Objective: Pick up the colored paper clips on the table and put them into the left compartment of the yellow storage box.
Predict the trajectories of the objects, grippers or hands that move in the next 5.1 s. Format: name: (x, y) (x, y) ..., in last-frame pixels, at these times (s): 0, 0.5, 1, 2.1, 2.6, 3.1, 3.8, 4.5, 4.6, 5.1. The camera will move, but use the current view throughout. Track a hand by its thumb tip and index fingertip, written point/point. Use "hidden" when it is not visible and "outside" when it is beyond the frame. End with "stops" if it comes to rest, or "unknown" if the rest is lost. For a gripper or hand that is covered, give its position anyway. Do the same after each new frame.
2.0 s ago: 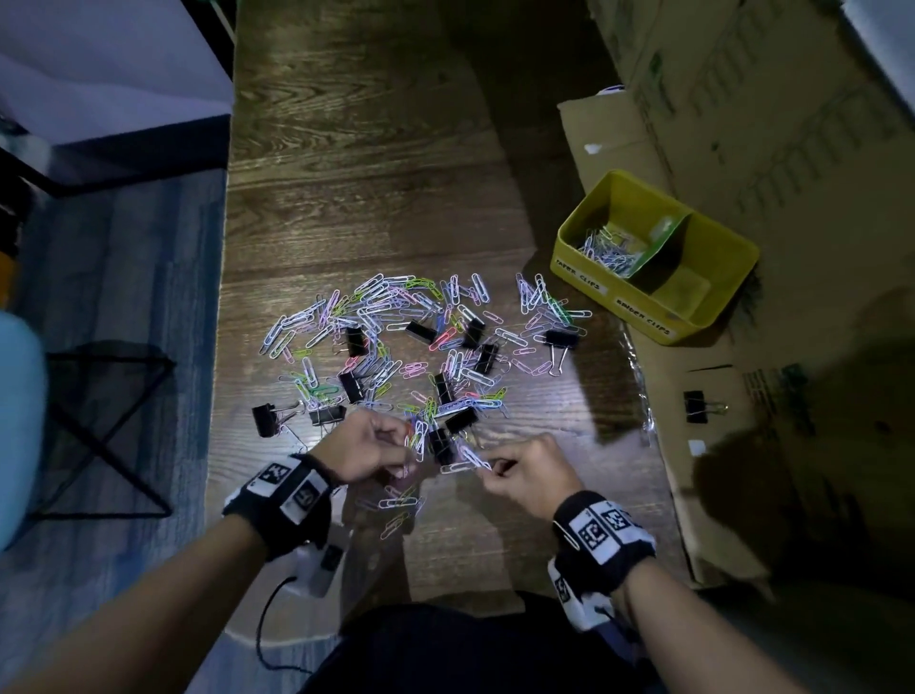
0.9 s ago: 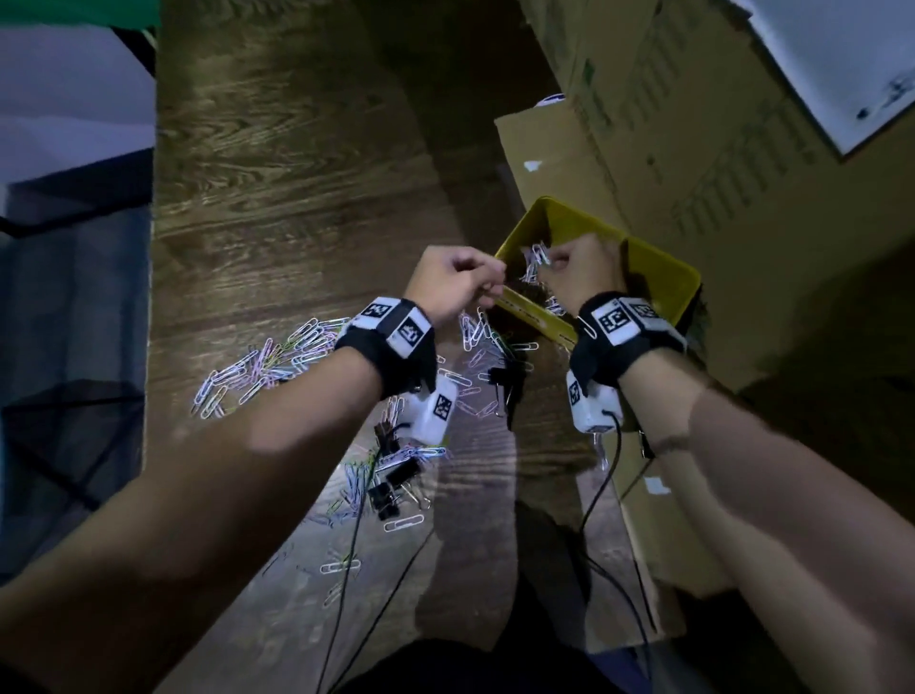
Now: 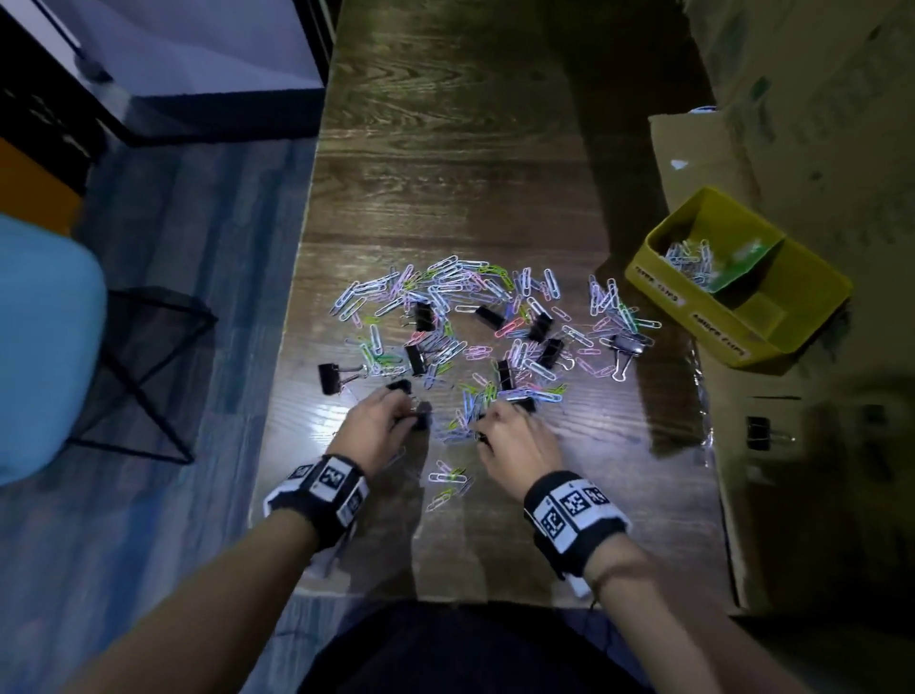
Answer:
black binder clip: (330, 378) (331, 369) (332, 361) (362, 320) stops
black binder clip: (400, 388) (390, 383) (390, 383) (395, 386) (415, 376) stops
bunch of colored paper clips: hidden hidden hidden hidden (429, 444) (450, 450) (481, 458) (456, 466) (457, 463) (457, 429)
left hand: (412, 424)/(407, 418) (396, 353)/(403, 328) (349, 375)/(334, 346) (371, 397)/(391, 360) (407, 444)/(413, 404) (485, 463)/(492, 416) (460, 478)/(472, 427) (450, 466)/(461, 448) (448, 462)/(456, 447) (461, 437)/(462, 432)
right hand: (485, 441)/(471, 423) (462, 439)/(450, 419) (427, 471)/(415, 424) (398, 442)/(388, 395) (468, 470)/(438, 423) (537, 451)/(503, 410) (462, 506)/(497, 425) (472, 477)/(466, 452) (477, 474)/(471, 455) (522, 443)/(525, 419)

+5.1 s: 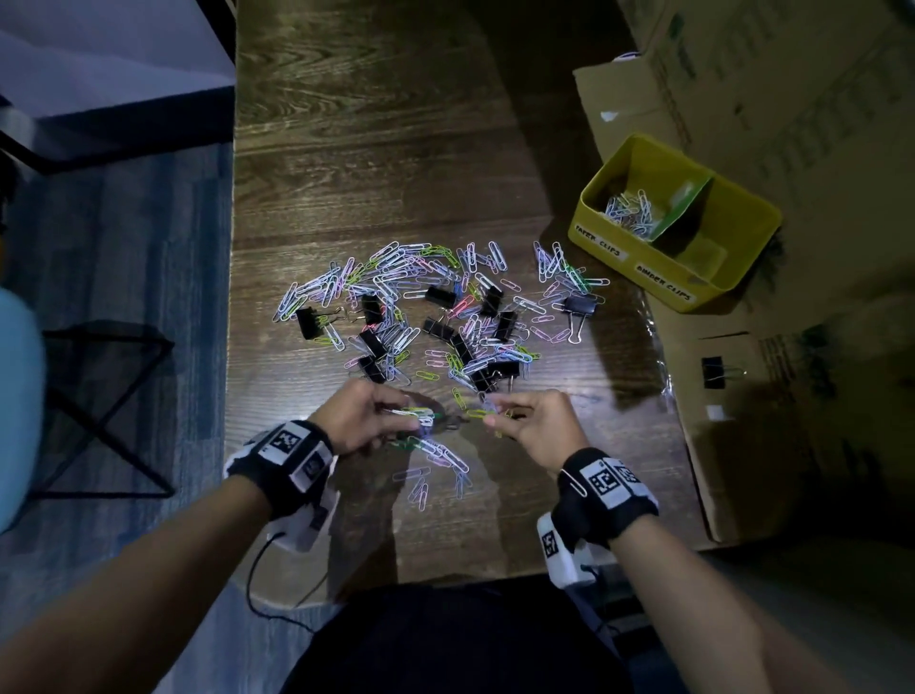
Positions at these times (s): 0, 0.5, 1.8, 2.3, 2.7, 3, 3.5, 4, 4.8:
bunch of colored paper clips: (417, 418) (629, 167) hidden hidden hidden hidden hidden hidden hidden
small bunch of green and pale paper clips: (479, 412) (642, 225) hidden hidden hidden hidden hidden hidden hidden
bunch of pastel paper clips: (437, 456) (437, 456) (437, 456) (437, 456) (437, 456) (433, 457) (435, 466) (437, 450) (523, 373)
left hand: (423, 425)/(423, 420) (631, 186)/(625, 191) (449, 427)/(474, 410) (479, 469)/(482, 450) (417, 455)/(456, 410) (432, 500)/(428, 425) (417, 500)/(427, 464) (428, 454)/(430, 428) (441, 390)/(432, 390)
right hand: (485, 420)/(485, 396) (641, 238)/(658, 206) (501, 406)/(482, 375) (522, 394)/(497, 361) (489, 442)/(480, 398) (431, 507)/(452, 417) (454, 471)/(449, 458) (473, 450)/(462, 444) (523, 387)/(525, 393)

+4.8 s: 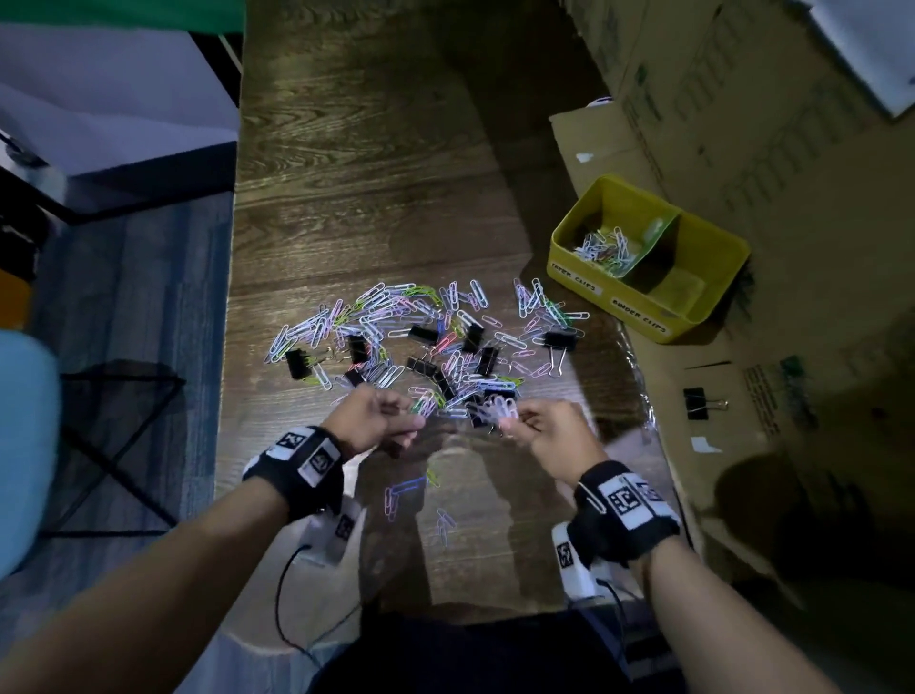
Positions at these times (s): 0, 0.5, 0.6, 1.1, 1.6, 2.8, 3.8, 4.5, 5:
bunch of pastel paper clips: (497, 409) (638, 219) (639, 208) (603, 229) (591, 247) hidden hidden hidden hidden
small bunch of blue paper clips: (406, 489) (406, 489) (406, 489) (406, 489) (406, 489) hidden (393, 504) (401, 509) (418, 506)
left hand: (421, 427)/(412, 427) (605, 233)/(598, 236) (602, 235)/(589, 236) (580, 217)/(578, 226) (459, 332)/(453, 341) (392, 521)/(407, 505) (391, 509)/(394, 499) (381, 514)/(391, 508) (406, 517)/(412, 502)
right hand: (498, 424)/(499, 429) (641, 231)/(642, 239) (644, 216)/(646, 222) (601, 236)/(612, 230) (610, 247)/(597, 225) (447, 517)/(441, 507) (455, 492)/(452, 483) (459, 502)/(449, 513) (438, 508)/(450, 530)

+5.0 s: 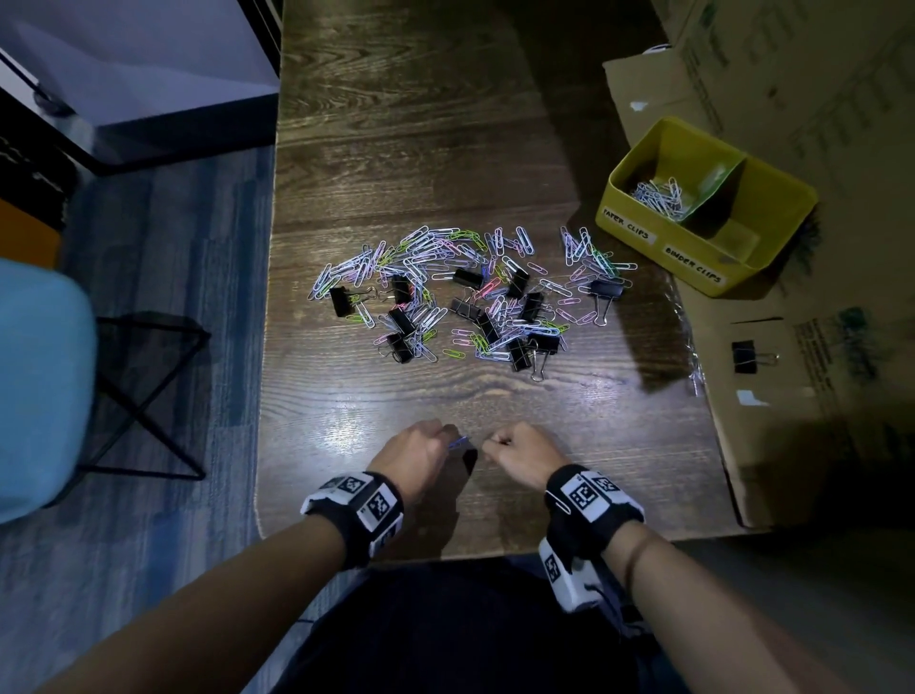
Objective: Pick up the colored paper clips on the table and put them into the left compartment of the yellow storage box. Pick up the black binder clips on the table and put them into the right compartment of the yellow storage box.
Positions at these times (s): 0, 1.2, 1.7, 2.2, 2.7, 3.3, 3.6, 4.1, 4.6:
black binder clip: (606, 288) (606, 288) (606, 288) (606, 288) (606, 288) (605, 289) (623, 322) (577, 387) (577, 387)
black binder clip: (543, 343) (543, 343) (543, 343) (543, 343) (543, 343) (552, 341) (539, 357) (527, 386) (527, 386)
small bunch of blue paper clips: (459, 444) (483, 455) (532, 391) hidden hidden hidden hidden hidden hidden
left hand: (448, 452)/(452, 440) (505, 446)/(478, 437) (535, 371)/(533, 391) (684, 152)/(683, 168) (570, 243)/(581, 244) (560, 344)/(552, 316) (538, 382)/(537, 355) (562, 316)/(549, 299) (508, 291)/(520, 291)
right hand: (481, 444)/(492, 466) (603, 355)/(599, 365) (620, 306)/(610, 314) (698, 118)/(672, 148) (644, 208)/(641, 191) (612, 298)/(599, 284) (618, 334)/(606, 314) (565, 372)/(559, 351) (555, 352)/(536, 325)

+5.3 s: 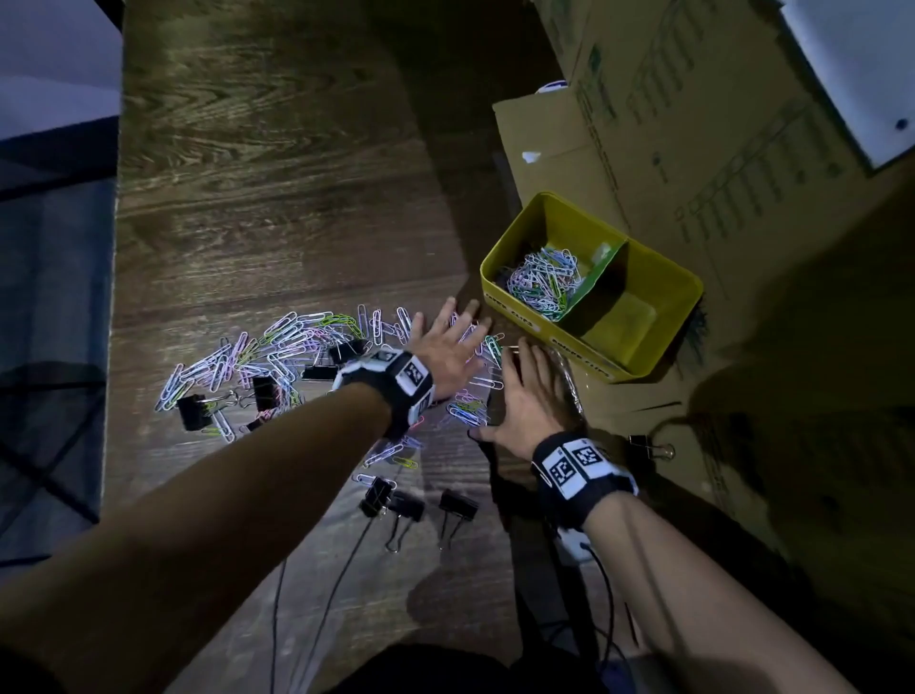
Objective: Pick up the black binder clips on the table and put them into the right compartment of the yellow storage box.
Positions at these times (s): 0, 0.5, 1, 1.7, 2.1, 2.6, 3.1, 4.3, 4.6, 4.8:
bunch of colored paper clips: (479, 384) (473, 397) (464, 407) (438, 350) (536, 257) hidden hidden hidden hidden hidden
bunch of green and white paper clips: hidden hidden hidden (517, 361) (581, 254) (534, 270) hidden hidden hidden hidden
left hand: (485, 360)/(488, 320) (459, 411)/(470, 364) (445, 405)/(463, 376) (430, 353)/(438, 340) (532, 245)/(537, 239) (420, 281)/(425, 278) (370, 465)/(377, 444) (396, 420)/(403, 411) (384, 379)/(389, 366) (422, 343)/(417, 293)
right hand: (470, 428)/(507, 345) (479, 420)/(480, 374) (491, 413)/(479, 403) (514, 386)/(512, 366) (568, 282)/(573, 257) (531, 278)/(530, 248) (419, 474)/(408, 419) (435, 477)/(427, 459) (451, 426)/(451, 392) (451, 424)/(497, 353)

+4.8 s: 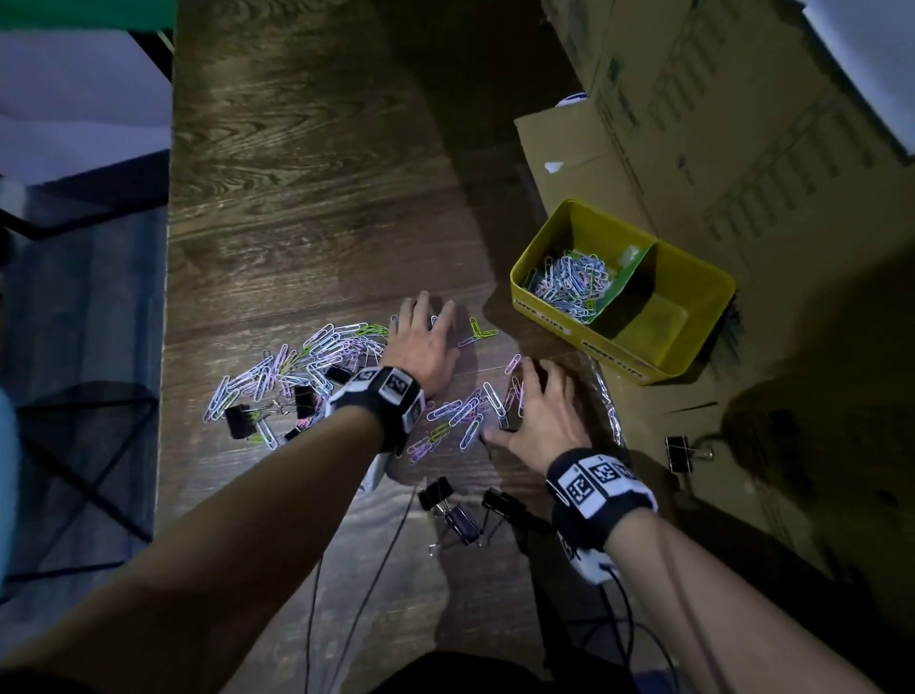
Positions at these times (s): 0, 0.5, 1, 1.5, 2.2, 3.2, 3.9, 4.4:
bunch of colored paper clips: (469, 411) (487, 403) (472, 408) (461, 414) (473, 380) hidden hidden hidden
small bunch of white paper clips: hidden hidden hidden hidden (525, 384) (579, 254) hidden hidden
left hand: (454, 350)/(447, 302) (470, 383)/(482, 352) (479, 424)/(472, 364) (454, 420)/(466, 399) (453, 379)/(457, 364) (495, 275)/(513, 271) (444, 440)/(472, 403) (443, 443)/(466, 395)
right hand: (485, 428)/(529, 358) (485, 437)/(533, 340) (468, 444)/(510, 351) (476, 426)/(473, 396) (521, 381)/(518, 362) (568, 256)/(574, 236) (467, 462)/(490, 382) (462, 462)/(477, 402)

